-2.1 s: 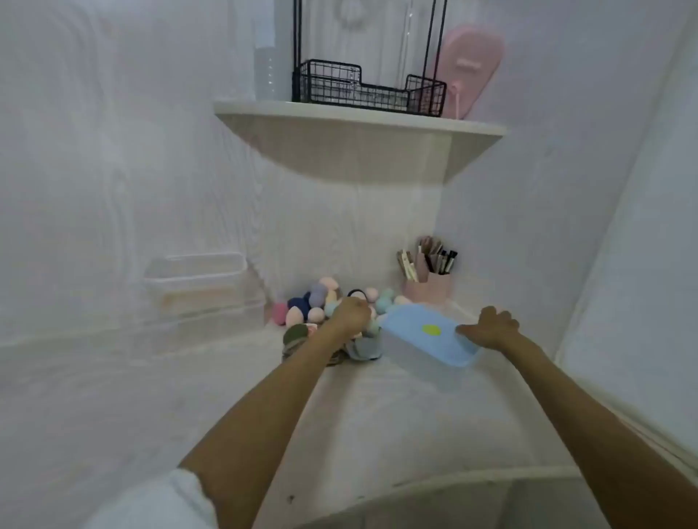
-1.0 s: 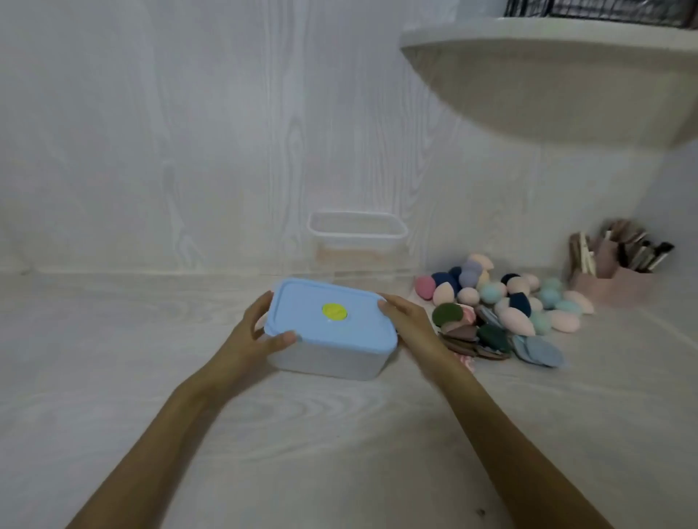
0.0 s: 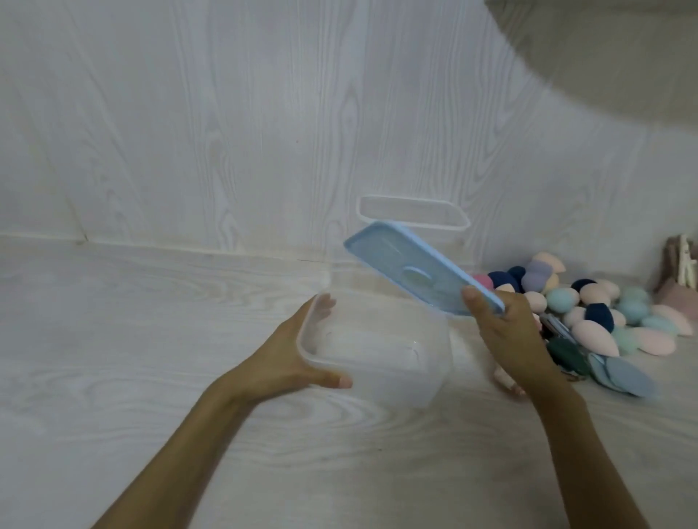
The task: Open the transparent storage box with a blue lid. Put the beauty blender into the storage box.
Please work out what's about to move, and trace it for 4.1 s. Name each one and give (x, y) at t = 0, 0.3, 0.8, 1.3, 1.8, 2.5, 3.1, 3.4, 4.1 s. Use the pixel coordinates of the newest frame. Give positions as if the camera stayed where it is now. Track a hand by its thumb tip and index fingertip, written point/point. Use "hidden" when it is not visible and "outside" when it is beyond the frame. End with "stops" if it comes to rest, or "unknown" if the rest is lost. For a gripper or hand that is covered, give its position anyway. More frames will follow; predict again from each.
transparent storage box: (376, 349) (376, 357) (378, 358) (437, 339) (437, 349) (428, 356) (432, 361) (429, 371) (433, 369)
blue lid: (420, 270) (440, 295) (380, 296) (394, 301) stops
pale pink beauty blender: (594, 337) (594, 337) (594, 337) (580, 322) (583, 332) (419, 318) (381, 333) (378, 338) (376, 340)
left hand: (355, 389)/(335, 294) (349, 399)/(339, 294) (354, 400)/(339, 292) (427, 375)/(396, 294) (383, 307)/(388, 301) (382, 305)/(386, 299) (384, 330)/(380, 303) (386, 329)/(379, 302) (382, 328)/(391, 319)
right hand: (451, 291)/(454, 321) (466, 308)/(461, 296) (417, 278)/(435, 260) (595, 317)/(600, 305) (585, 344)/(589, 316) (415, 327)/(419, 297) (377, 342)/(387, 339) (390, 352)/(384, 344) (502, 291)/(509, 293)

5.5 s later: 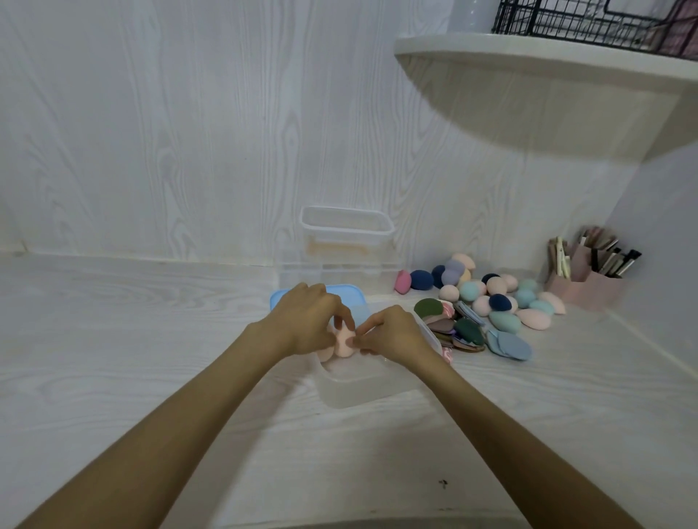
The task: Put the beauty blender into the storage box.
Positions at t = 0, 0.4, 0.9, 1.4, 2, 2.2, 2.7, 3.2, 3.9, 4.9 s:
transparent storage box: (376, 369) (369, 368) (375, 357) (373, 357) (367, 373) (366, 374) (368, 375) (373, 369) (385, 368) (380, 383)
pale pink beauty blender: (325, 351) (324, 349) (323, 348) (324, 348) (325, 358) (324, 358) (324, 359) (325, 360) (343, 377) (345, 378)
peach beauty blender: (344, 341) (345, 344) (347, 341) (347, 342) (344, 349) (343, 348) (344, 348) (344, 349) (356, 364) (357, 366)
mint green beauty blender: (505, 321) (505, 321) (505, 321) (509, 318) (363, 340) (362, 338) (364, 338) (364, 339) (368, 346) (371, 351)
pale pink beauty blender: (482, 305) (482, 305) (482, 305) (482, 305) (482, 305) (482, 305) (482, 305) (482, 305) (485, 268) (387, 331)
left hand: (334, 327)/(358, 320) (348, 336)/(354, 326) (350, 332)/(355, 324) (351, 333)/(354, 325) (347, 336)/(351, 325) (347, 337)/(351, 325) (343, 344)/(375, 321) (344, 340)/(369, 324) (357, 348)/(368, 325) (367, 350)/(381, 330)
right hand: (346, 342)/(354, 337) (363, 341)/(358, 328) (499, 308)/(501, 290) (500, 322)/(520, 287) (362, 347)/(368, 328) (363, 344)/(368, 327) (371, 345)/(371, 332) (493, 283)/(484, 280) (488, 272)/(488, 261) (380, 342)/(394, 323)

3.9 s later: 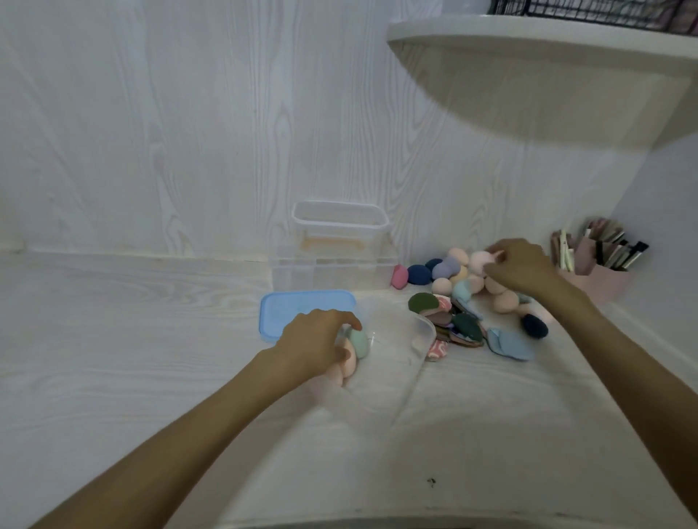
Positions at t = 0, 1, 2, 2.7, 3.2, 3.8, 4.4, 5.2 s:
transparent storage box: (376, 365) (370, 381) (371, 380) (374, 378) (370, 381) (369, 381) (368, 376) (373, 372)
pale pink beauty blender: (482, 262) (379, 328) (382, 332) (392, 322) (374, 325) stops
pale pink beauty blender: (442, 286) (442, 286) (442, 286) (442, 286) (442, 286) (442, 286) (442, 286) (445, 271)
left hand: (348, 345)/(360, 322) (357, 347)/(372, 326) (359, 349)/(373, 311) (360, 348)/(370, 330) (362, 348)/(372, 331) (362, 350)/(379, 319) (361, 347)/(379, 318) (362, 346)/(378, 310)
right hand: (485, 266)/(485, 255) (371, 339)/(387, 319) (377, 333)/(377, 323) (389, 327)/(385, 308) (383, 329)/(371, 300) (380, 328)/(385, 313) (386, 323)/(385, 311) (449, 271)/(455, 265)

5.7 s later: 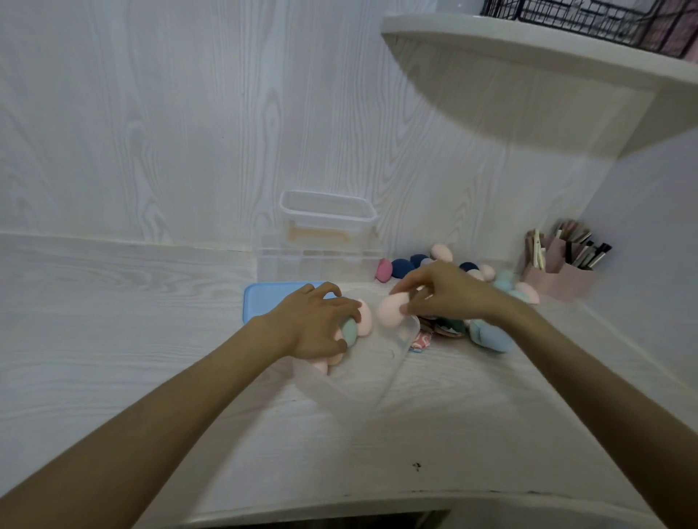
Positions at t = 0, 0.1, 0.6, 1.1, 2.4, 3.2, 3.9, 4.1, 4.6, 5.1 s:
pale pink beauty blender: (393, 309) (387, 325) (381, 329) (379, 329) (381, 328) (381, 317) (380, 321) (382, 327) stops
pale pink beauty blender: (512, 307) (512, 307) (512, 307) (512, 307) (506, 305) (368, 343) stops
pale pink beauty blender: (487, 297) (487, 297) (487, 297) (487, 297) (487, 297) (487, 297) (487, 297) (488, 298) (490, 299) (490, 258)
left hand: (351, 338)/(366, 310) (352, 338)/(367, 311) (350, 340)/(364, 313) (360, 340)/(376, 311) (362, 337)/(384, 310) (364, 338)/(384, 309) (359, 339)/(378, 320) stops
right hand: (401, 307)/(391, 294) (391, 320)/(379, 305) (382, 315)/(375, 305) (375, 312)/(382, 302) (502, 299)/(509, 302) (360, 339)/(377, 334) (360, 341)/(374, 338) (419, 295)/(419, 303) (504, 300)/(482, 288) (487, 261)/(489, 248)

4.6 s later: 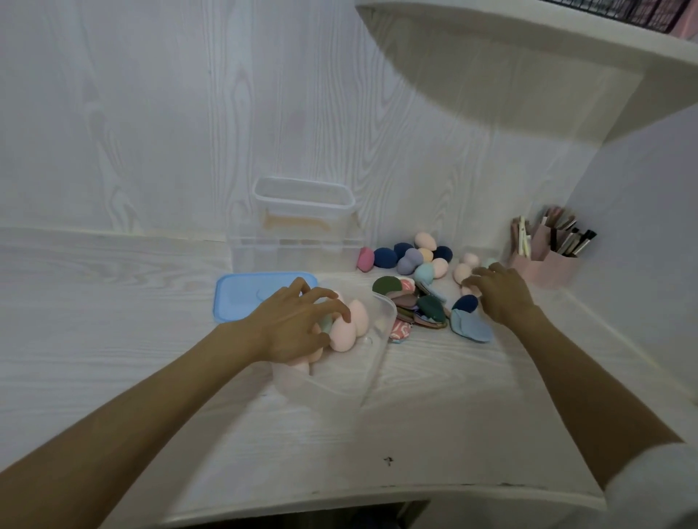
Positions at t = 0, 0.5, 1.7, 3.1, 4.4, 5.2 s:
pale pink beauty blender: (471, 288) (470, 246) (332, 358) (333, 353) hidden hidden
light blue beauty blender: (423, 274) (423, 274) (423, 274) (436, 246) (324, 368) (320, 378)
left hand: (332, 331)/(354, 312) (330, 331)/(354, 311) (336, 326)/(351, 311) (337, 350)/(353, 313) (338, 364)/(354, 318) (332, 372)/(355, 318)
right hand: (486, 289)/(465, 277) (467, 249)/(470, 236) (332, 340)/(338, 329) (437, 248)/(443, 248) (322, 373)/(327, 355) (329, 371)/(325, 351)

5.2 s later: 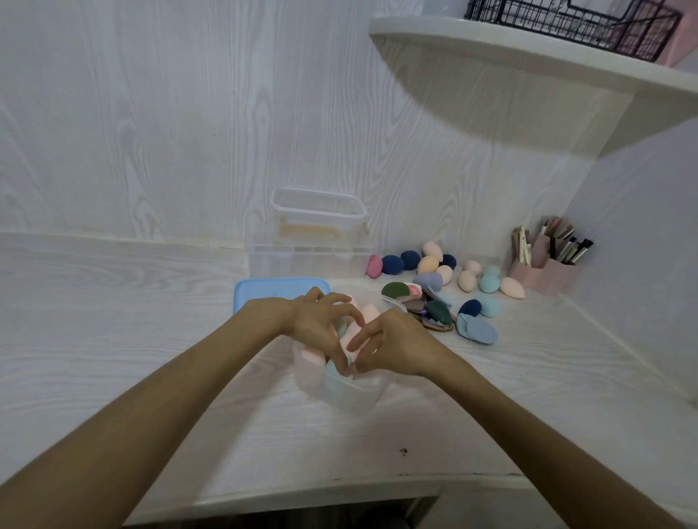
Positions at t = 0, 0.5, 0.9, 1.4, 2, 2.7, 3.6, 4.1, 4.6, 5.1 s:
transparent storage box: (347, 365) (352, 352) (352, 355) (352, 352) (349, 357) (350, 358) (353, 357) (352, 357) (349, 358) (346, 360)
light blue beauty blender: (489, 307) (489, 307) (484, 301) (490, 267) (386, 325) (386, 331) (386, 329) (386, 329) hidden hidden
hot pink beauty blender: (374, 266) (374, 266) (374, 266) (374, 266) (374, 266) (374, 266) (374, 266) (384, 248) (381, 337) (377, 350)
right hand: (347, 369)/(342, 350) (480, 289)/(467, 287) (487, 313)/(474, 292) (477, 272)/(489, 260) (383, 319)/(389, 302) (390, 316)/(399, 305) (400, 263)/(393, 251) (383, 255)/(381, 243) (382, 328)/(377, 328) (372, 337)/(376, 326)

